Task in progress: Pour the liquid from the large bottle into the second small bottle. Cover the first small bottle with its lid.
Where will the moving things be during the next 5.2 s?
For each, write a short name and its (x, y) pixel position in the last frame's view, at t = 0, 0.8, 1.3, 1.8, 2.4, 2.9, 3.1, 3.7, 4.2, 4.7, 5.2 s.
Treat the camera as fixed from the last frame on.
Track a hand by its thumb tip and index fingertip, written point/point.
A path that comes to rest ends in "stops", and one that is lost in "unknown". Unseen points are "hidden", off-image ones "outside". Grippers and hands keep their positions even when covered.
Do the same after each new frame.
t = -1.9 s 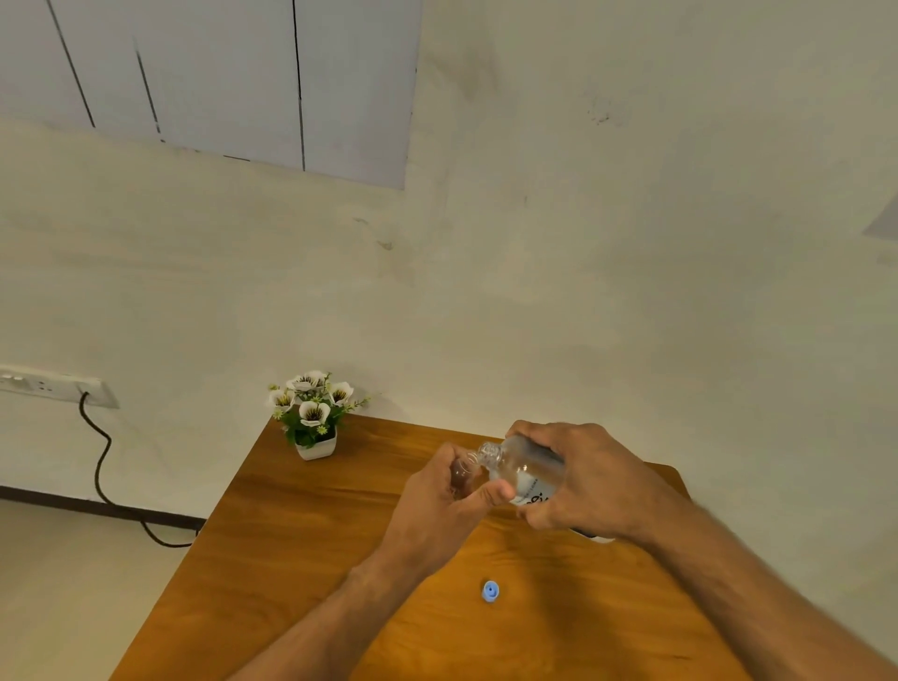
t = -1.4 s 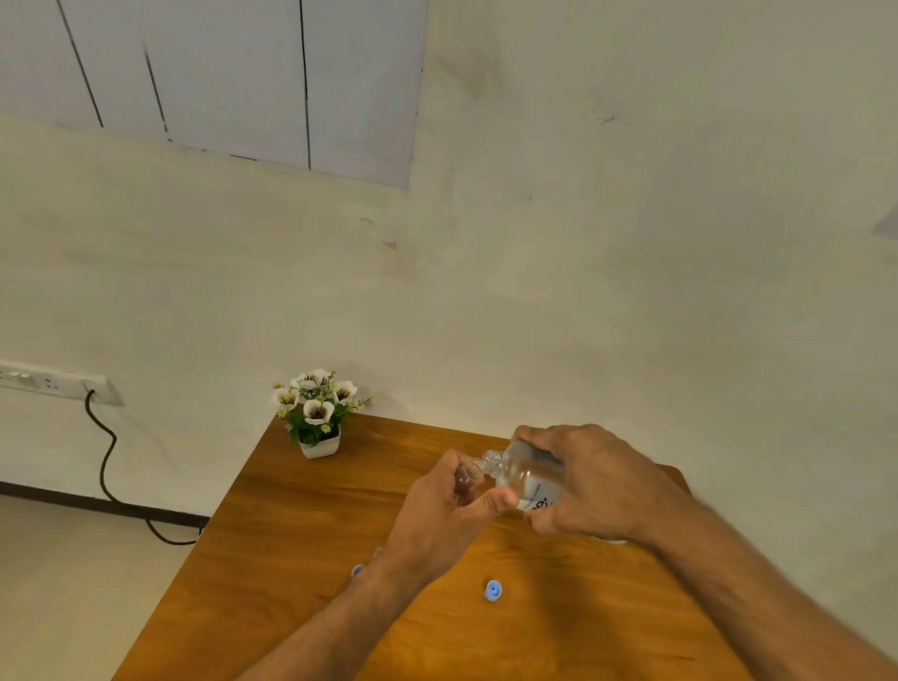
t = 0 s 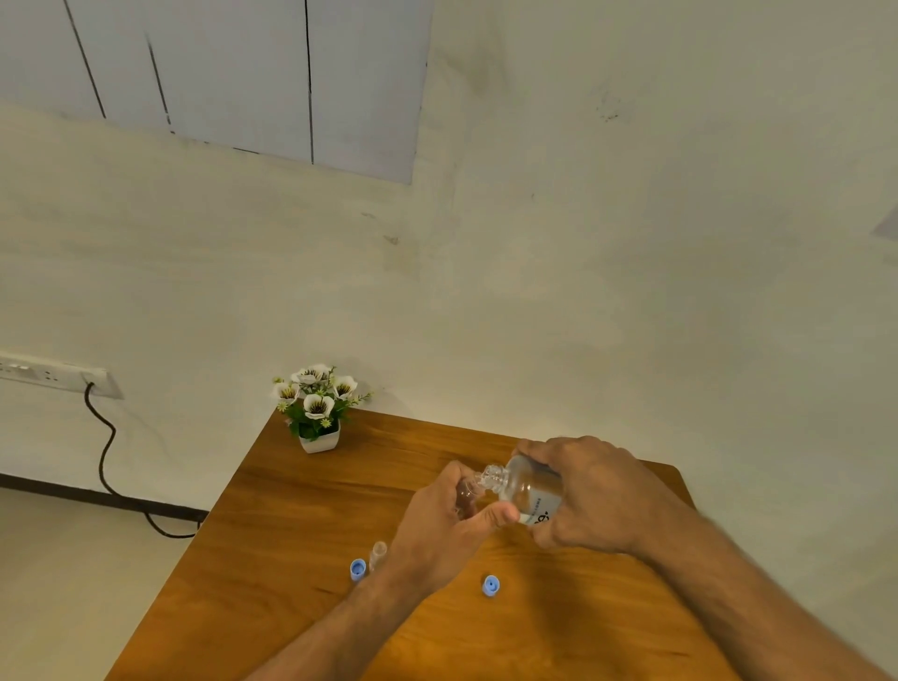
large clear bottle with blue label: (540, 493) (541, 500) (540, 508) (540, 514) (544, 520) (519, 482) (512, 482) (499, 486) (503, 492) (502, 495) (499, 501)
small clear bottle: (469, 496) (469, 501) (470, 507) (469, 515) (474, 513) (464, 503) (466, 520) (466, 573) (473, 583) stops
left hand: (522, 508)/(488, 496) (523, 516)/(486, 503) (522, 523)/(485, 511) (520, 532)/(485, 516) (516, 518)/(492, 520) (490, 506)/(485, 501) (492, 529)/(487, 513) (484, 589)/(481, 550) (488, 594)/(486, 556) (488, 611)/(464, 533) (457, 565)/(453, 511)
right hand: (525, 533)/(506, 457) (524, 540)/(506, 463) (524, 543)/(504, 456) (522, 549)/(506, 450) (515, 544)/(521, 470) (493, 482)/(529, 441) (487, 491)/(521, 449) (476, 504)/(501, 465) (480, 513)/(502, 474) (483, 521)/(523, 474) (514, 539)/(516, 521)

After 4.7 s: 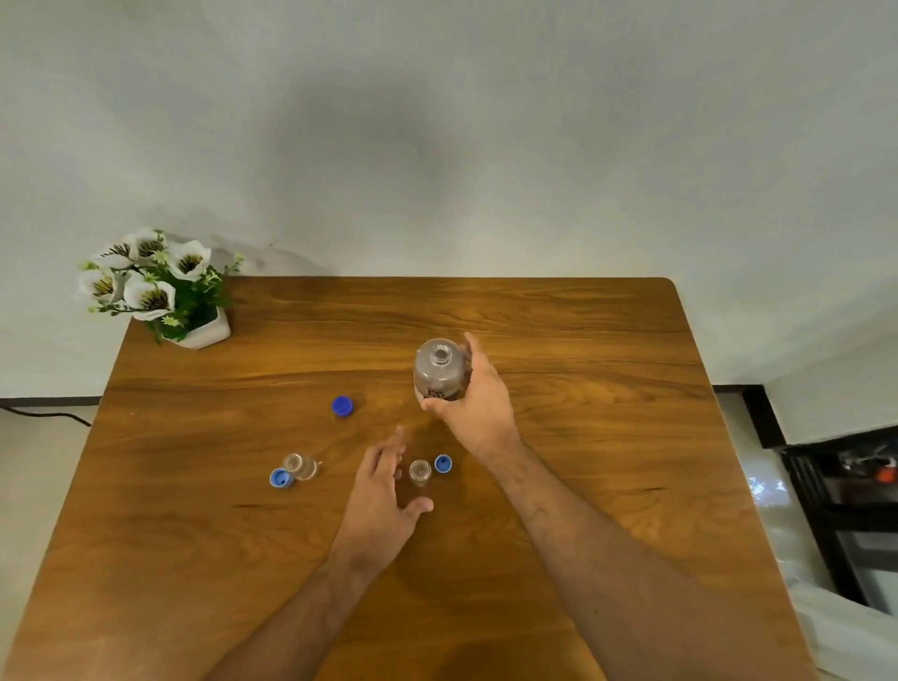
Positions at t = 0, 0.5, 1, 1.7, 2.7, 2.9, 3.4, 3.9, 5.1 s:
small clear bottle: (299, 466) (299, 466) (299, 466) (302, 465) (294, 359) (296, 305) (296, 198) (278, 220) (284, 243)
small light blue cap: (279, 479) (279, 479) (279, 479) (279, 479) (212, 401) (198, 346) (120, 146) (181, 129) (230, 173)
left hand: (436, 501)/(400, 421) (376, 485)/(360, 422) (241, 530)/(226, 471) (278, 493)/(277, 434) (253, 405)/(219, 398) (241, 348)/(205, 345) (187, 145)/(151, 79) (259, 165)/(211, 82) (275, 197)/(267, 91)
right hand: (420, 406)/(471, 335) (456, 428)/(460, 402) (342, 470)/(336, 425) (298, 477)/(311, 431) (279, 382)/(287, 377) (273, 316)/(288, 327) (267, 229)/(294, 213) (240, 250)/(268, 221) (243, 278)/(272, 254)

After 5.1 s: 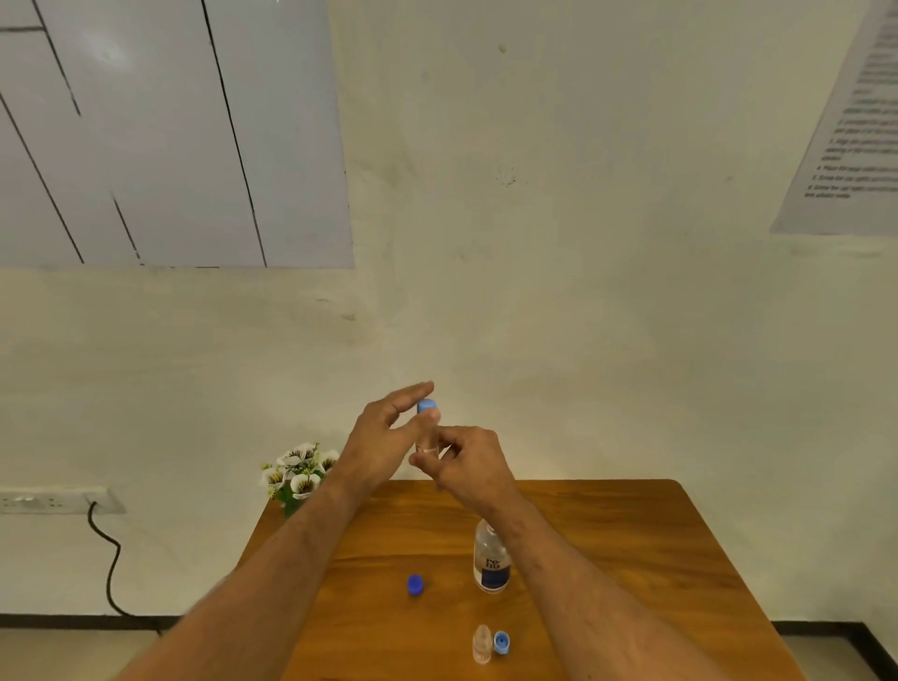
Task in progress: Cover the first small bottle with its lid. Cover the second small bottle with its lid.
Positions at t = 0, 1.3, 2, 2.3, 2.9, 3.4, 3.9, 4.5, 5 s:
small clear bottle: (483, 644) (483, 644) (483, 644) (483, 644) (483, 644) (483, 644) (484, 645) (510, 577) (527, 542)
small clear bottle: (427, 435) (422, 446) (397, 538) (394, 610) (383, 639) hidden hidden (385, 640) (385, 640)
small light blue cap: (427, 406) (422, 414) (392, 515) (389, 594) (381, 625) stops
small light blue cap: (501, 643) (501, 643) (501, 643) (501, 643) (501, 643) (501, 643) (501, 643) (501, 643) (499, 607)
left hand: (435, 414)/(433, 379) (436, 421)/(428, 404) (404, 532)/(400, 505) (369, 601)/(374, 561) (357, 629)/(367, 593) (422, 588)/(436, 560) (439, 609)/(446, 584) (490, 648)/(492, 603) (512, 610)/(519, 595)
right hand: (409, 450)/(417, 442) (410, 466)/(414, 454) (384, 547)/(391, 521) (381, 615)/(394, 587) (375, 650)/(391, 614) (494, 615)/(479, 573) (477, 665)/(481, 614) (503, 591)/(508, 564) (519, 557)/(530, 525)

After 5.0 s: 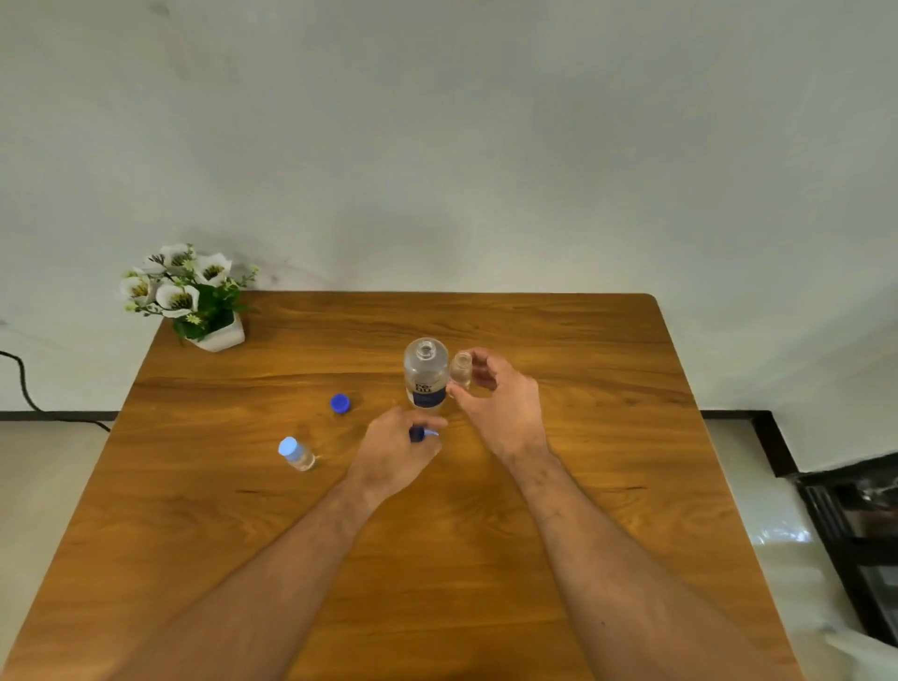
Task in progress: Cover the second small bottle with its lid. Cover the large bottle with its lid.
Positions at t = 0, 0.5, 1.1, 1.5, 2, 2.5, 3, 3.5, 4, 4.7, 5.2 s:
small clear bottle: (460, 371) (429, 269) (402, 219) (408, 218) (408, 232) (397, 219) (385, 227) (403, 250) (419, 379) (430, 460) (429, 460)
small light blue cap: (424, 434) (363, 258) (386, 167) (402, 154) (393, 178) (390, 166) (372, 171) (391, 194) (417, 357) (428, 447) (428, 447)
left hand: (437, 437)/(448, 421) (379, 265)/(368, 251) (417, 176)/(394, 136) (422, 173)/(418, 125) (446, 190)/(436, 107) (409, 184)/(419, 105) (406, 183)/(411, 130) (414, 204)/(415, 175) (431, 380)/(430, 344) (367, 398)/(368, 373) (353, 400)/(345, 370)
right hand: (449, 387)/(467, 350) (416, 286)/(437, 242) (394, 249)/(407, 191) (388, 249)/(415, 187) (387, 253)/(395, 213) (379, 253)/(397, 190) (369, 257)/(386, 198) (406, 281)/(403, 226) (411, 386)/(422, 353) (419, 467)/(425, 439) (446, 412)/(466, 366)

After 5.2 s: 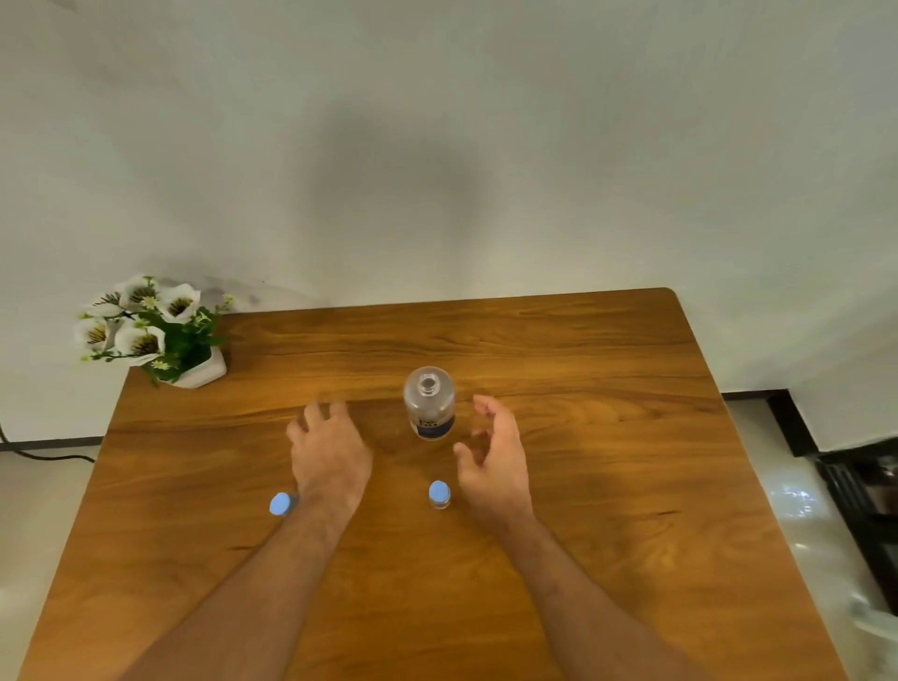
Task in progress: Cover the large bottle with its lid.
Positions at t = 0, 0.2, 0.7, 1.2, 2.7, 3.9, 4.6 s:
large clear bottle with blue label: (429, 403) (429, 403) (435, 394) (393, 327) (354, 315) (363, 335) (351, 399)
dark blue cap: hidden hidden (360, 383) (305, 267) (213, 220) (314, 250) (330, 372)
left hand: (351, 439)/(340, 404) (345, 443)/(344, 421) (375, 382)/(365, 361) (380, 263)/(348, 205) (312, 217)/(319, 125) (343, 301)/(253, 119) (369, 423)/(341, 347)
right hand: (457, 449)/(476, 394) (412, 447)/(457, 361) (413, 423)/(438, 361) (346, 358)/(408, 264) (298, 336)/(376, 232) (315, 362)/(377, 257) (325, 434)/(349, 361)

